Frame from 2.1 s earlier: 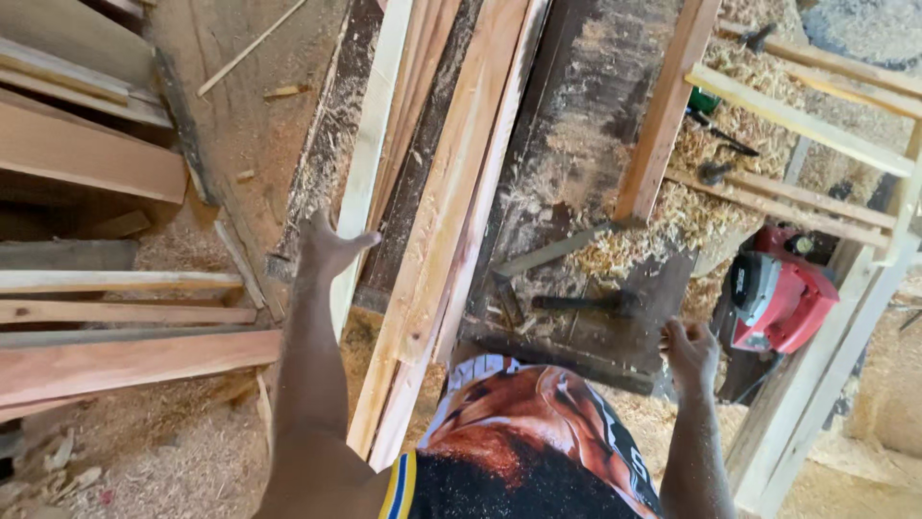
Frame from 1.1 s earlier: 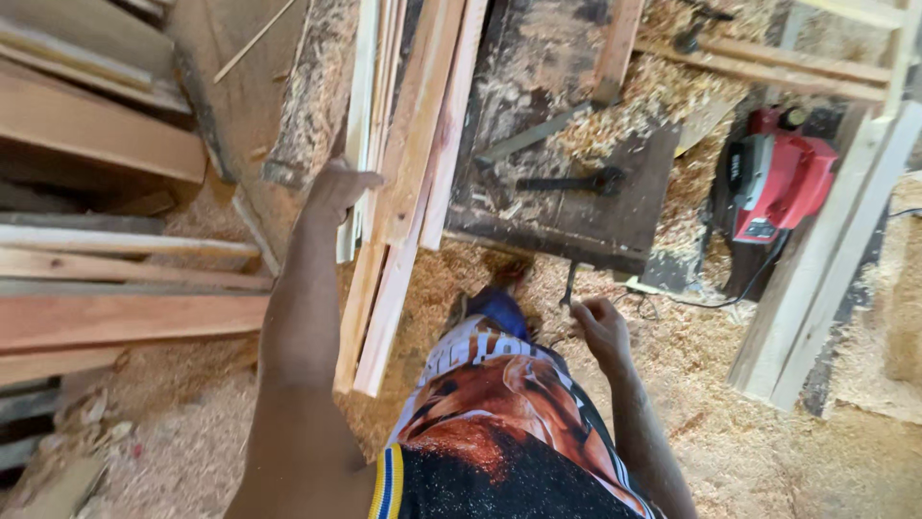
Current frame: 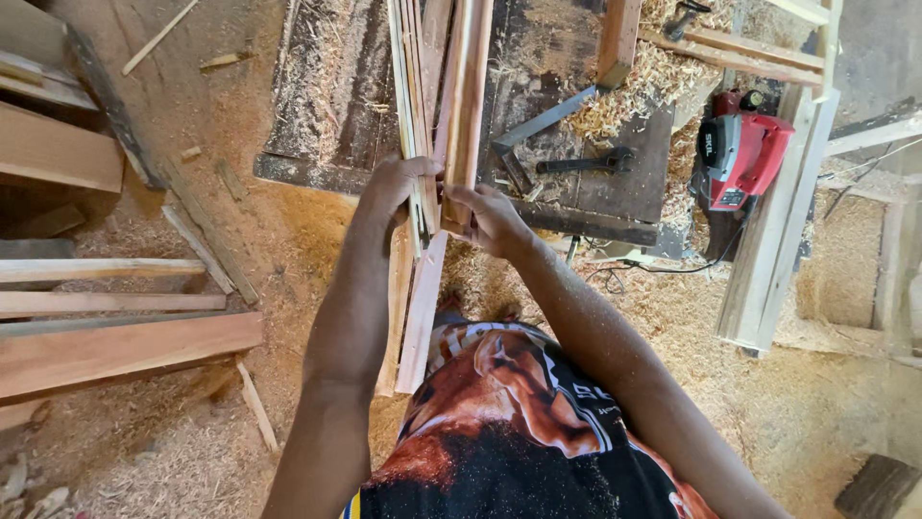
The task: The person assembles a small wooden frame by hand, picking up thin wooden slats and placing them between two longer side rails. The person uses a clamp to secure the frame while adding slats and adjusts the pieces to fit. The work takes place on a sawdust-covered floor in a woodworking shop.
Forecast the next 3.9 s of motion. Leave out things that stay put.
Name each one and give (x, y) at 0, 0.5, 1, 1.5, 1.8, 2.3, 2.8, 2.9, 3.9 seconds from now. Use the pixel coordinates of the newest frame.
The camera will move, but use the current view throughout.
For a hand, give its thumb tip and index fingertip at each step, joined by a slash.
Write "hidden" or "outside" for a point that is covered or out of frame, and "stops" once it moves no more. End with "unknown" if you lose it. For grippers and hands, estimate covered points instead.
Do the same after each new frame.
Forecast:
bundle of reddish wooden slats: (467, 108) (487, 79) (525, 105) (523, 111) (523, 107) (511, 166) (505, 183) (506, 183) (501, 168)
pale wooden slats: (413, 115) (419, 117) (443, 117) (475, 128) (481, 122) (500, 182) (500, 208) (500, 208) (490, 184)
left hand: (434, 169)/(428, 171) (429, 183)/(421, 178) (436, 210)/(432, 201) (467, 222)/(455, 209) (477, 220)/(464, 210) (503, 221)/(497, 218) (515, 230)/(482, 216) (514, 230)/(482, 215) (500, 232)/(475, 220)
right hand: (451, 195)/(454, 202) (477, 176)/(474, 194) (539, 243)/(519, 228) (535, 268)/(533, 268) (532, 272)/(537, 279) (530, 270)/(512, 274) (520, 275)/(515, 288) (521, 269)/(513, 286) (537, 276)/(538, 267)

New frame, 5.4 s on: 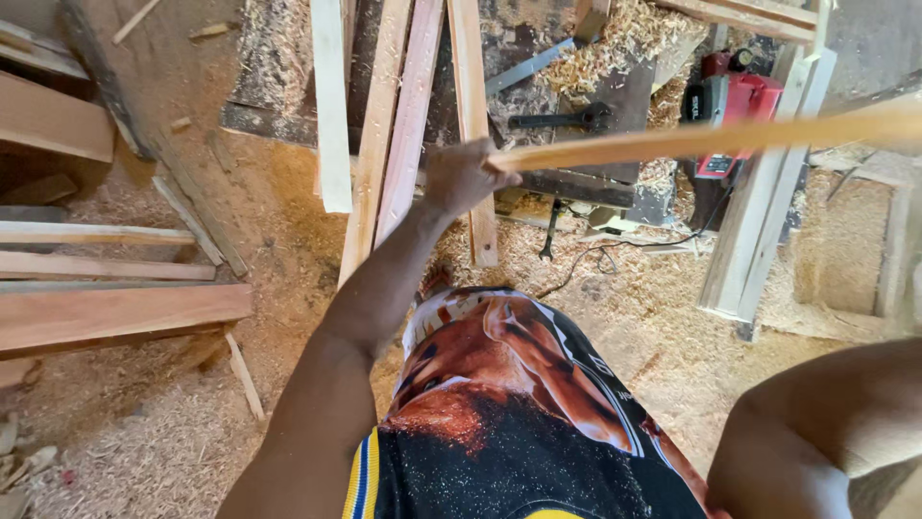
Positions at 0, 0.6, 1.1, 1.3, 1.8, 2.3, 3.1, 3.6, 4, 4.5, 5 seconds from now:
bundle of reddish wooden slats: (473, 123) (475, 110) (538, 129) (535, 142) (536, 143) (556, 113) (551, 131) (546, 144) (547, 144) (545, 150) (541, 154)
pale wooden slats: (330, 101) (330, 101) (330, 101) (330, 101) (330, 101) (330, 101) (309, 117) (312, 115) (279, 106) (288, 99) (288, 99)
thin reddish wooden slat: (706, 141) (415, 96) (473, 118) (510, 137) hidden hidden hidden hidden hidden hidden hidden
left hand: (518, 179)/(494, 160) (455, 199)/(439, 209) (478, 193)/(473, 182) (514, 191)/(505, 180) (529, 211)/(521, 192) (472, 164)/(439, 147) (332, 132)/(313, 123) (328, 138)/(309, 122) (306, 135)/(278, 110) (342, 162)/(301, 137) (337, 165)/(307, 141)
right hand: (842, 154)/(836, 134) (457, 203)/(473, 204) (517, 165)/(501, 176) (514, 165)/(497, 184) (514, 177)/(497, 200) (533, 178)/(527, 194) (521, 191)/(522, 201) (519, 193)/(519, 203) (519, 197)/(519, 207) stops

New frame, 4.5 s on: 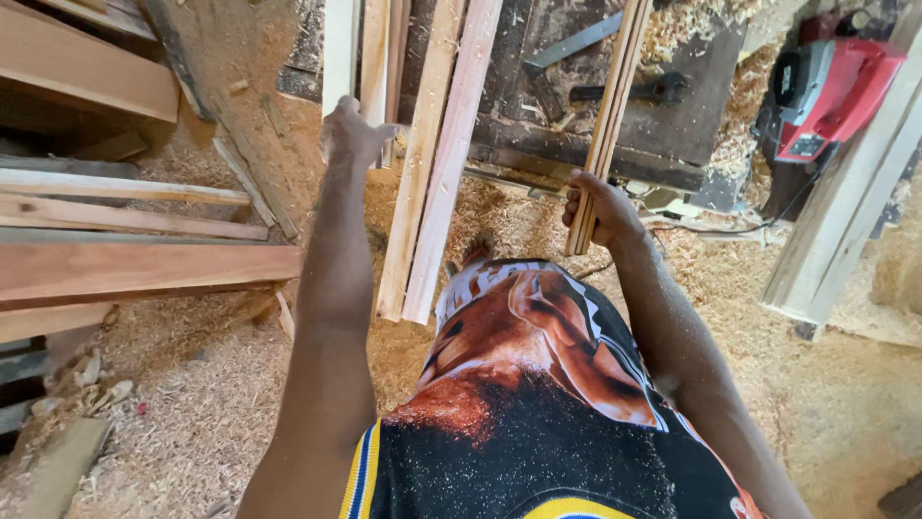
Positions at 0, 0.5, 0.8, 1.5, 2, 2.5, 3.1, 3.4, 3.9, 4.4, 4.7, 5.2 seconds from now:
bundle of reddish wooden slats: (609, 123) (605, 127) (606, 122) (602, 115) (603, 109) (600, 122) (583, 145) (585, 127) (599, 128) (599, 116) (598, 112) (596, 121)
thin reddish wooden slat: hidden hidden (404, 54) (395, 41) (401, 33) (504, 84) (563, 141) hidden hidden hidden hidden hidden
thin reddish wooden slat: hidden hidden hidden (397, 37) (397, 37) (397, 37) (397, 37) (397, 37) (397, 37) (377, 43) (385, 35) (387, 47)
thin reddish wooden slat: (375, 75) (380, 72) (375, 50) (385, 55) stops
left hand: (394, 129)/(355, 102) (389, 133)/(361, 107) (393, 137)/(379, 119) (385, 158)/(372, 129) (393, 127)/(384, 131) (490, 189)/(482, 181) (539, 226)/(549, 203) (556, 235)/(553, 213) (397, 151)/(376, 129) (367, 151)/(354, 117) (369, 151)/(347, 119) (375, 130)/(366, 117)
right hand: (576, 172)/(572, 183) (570, 174)/(569, 183) (570, 172)/(570, 182) (560, 177)/(567, 190) (559, 177)/(565, 188) (566, 173)/(557, 185) (565, 159)/(542, 174) (557, 168)/(547, 179) (561, 185)/(561, 193) stops

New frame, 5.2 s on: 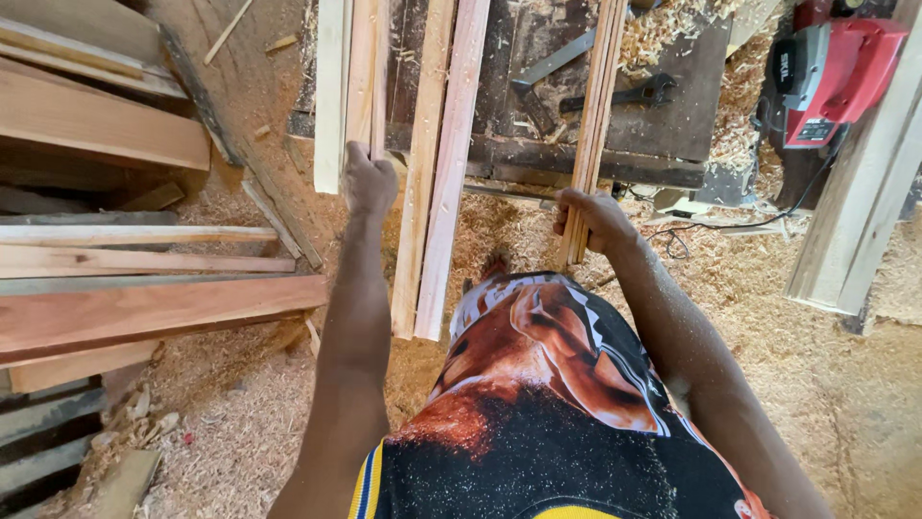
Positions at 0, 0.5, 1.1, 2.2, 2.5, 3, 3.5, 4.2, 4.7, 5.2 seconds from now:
bundle of reddish wooden slats: (594, 127) (594, 131) (597, 115) (602, 76) (590, 101) (595, 120) (597, 123) (610, 89) (611, 115) (608, 118)
thin reddish wooden slat: (379, 84) (397, 100) (417, 82) outside outside (335, 118) (443, 97) (598, 74) hidden hidden
thin reddish wooden slat: (360, 81) (360, 81) (360, 81) (360, 81) (360, 81) (360, 81) (360, 81) (360, 81) (359, 92) (378, 95)
left hand: (381, 159)/(372, 147) (404, 157)/(395, 131) (413, 162)/(401, 146) (428, 61)/(423, 52) (336, 74)/(327, 67) (165, 92)/(191, 73) (331, 7)/(334, 0) outside (374, 170)/(343, 143) (379, 172)/(366, 160)
right hand: (559, 193)/(562, 202) (562, 193)/(564, 200) (561, 191)/(567, 202) (555, 187)/(561, 199) (544, 193)/(548, 207) (571, 201)/(558, 209) (573, 212)/(555, 210) (587, 222)/(576, 226) (590, 203)/(581, 206) (579, 202)/(577, 209)

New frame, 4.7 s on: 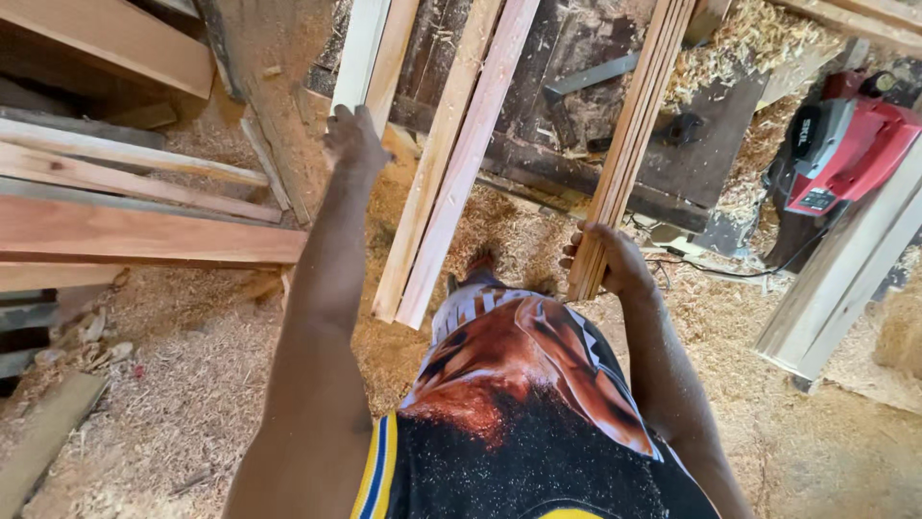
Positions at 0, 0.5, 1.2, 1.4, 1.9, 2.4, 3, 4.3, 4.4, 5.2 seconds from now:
bundle of reddish wooden slats: (630, 144) (626, 146) (631, 120) (642, 90) (639, 95) (635, 108) (628, 127) (596, 184) (589, 184) (600, 162)
thin reddish wooden slat: (390, 69) (401, 71) (412, 18) (412, 10) outside outside (605, 121) (575, 173) hidden hidden
left hand: (385, 145)/(359, 112) (390, 150)/(380, 134) (428, 131)/(424, 132) (426, 93)/(427, 73) unknown
right hand: (591, 226)/(581, 225) (580, 222)/(576, 228) (581, 213)/(574, 222) (581, 209)/(575, 215) (579, 210)/(572, 215) (575, 217)/(566, 221) (581, 214)/(553, 215) (573, 214)/(550, 220) (576, 209)/(551, 219) (574, 206)/(556, 212)

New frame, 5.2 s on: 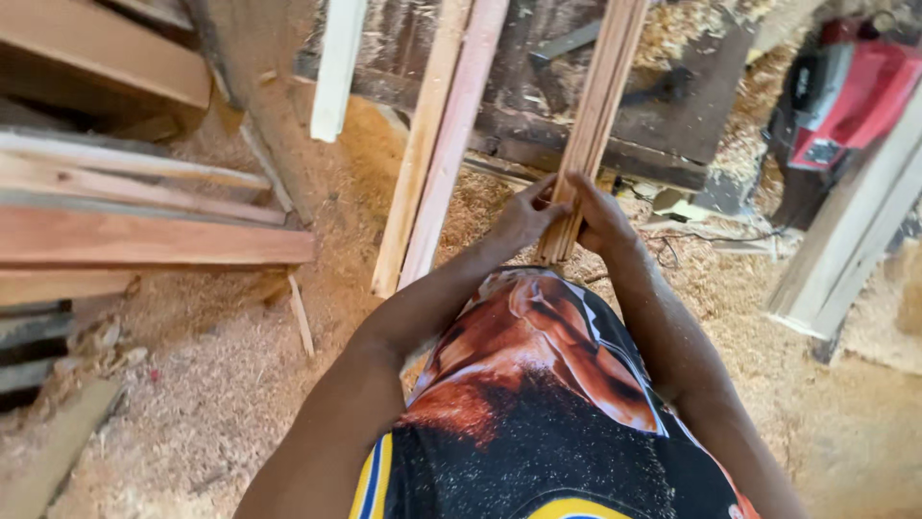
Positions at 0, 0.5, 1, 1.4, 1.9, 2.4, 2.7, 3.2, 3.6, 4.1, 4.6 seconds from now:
bundle of reddish wooden slats: (592, 127) (600, 111) (601, 107) (594, 119) (584, 145) stops
pale wooden slats: (337, 69) (337, 69) (369, 16) (459, 50) (512, 110) (520, 128) (517, 129) (522, 124) (525, 136) (534, 133) (513, 128)
left hand: (572, 209)/(561, 178) (379, 109)/(307, 82) (379, 112)/(380, 105) (450, 172)/(449, 159) (510, 189)/(504, 184) (521, 197)/(512, 192) (520, 206)/(500, 190) (524, 210)/(495, 184) (533, 242)/(508, 214) (526, 225)/(505, 219) (489, 211)/(492, 211)
right hand: (569, 174)/(552, 183) (562, 192)/(556, 193) (559, 196)/(552, 196) (554, 195)/(547, 196) (551, 195)/(540, 199) (551, 193)/(541, 196) (551, 192)/(540, 196) (552, 192)/(542, 195) (552, 192)/(537, 199) (553, 194)/(547, 200) (553, 195)/(546, 200)

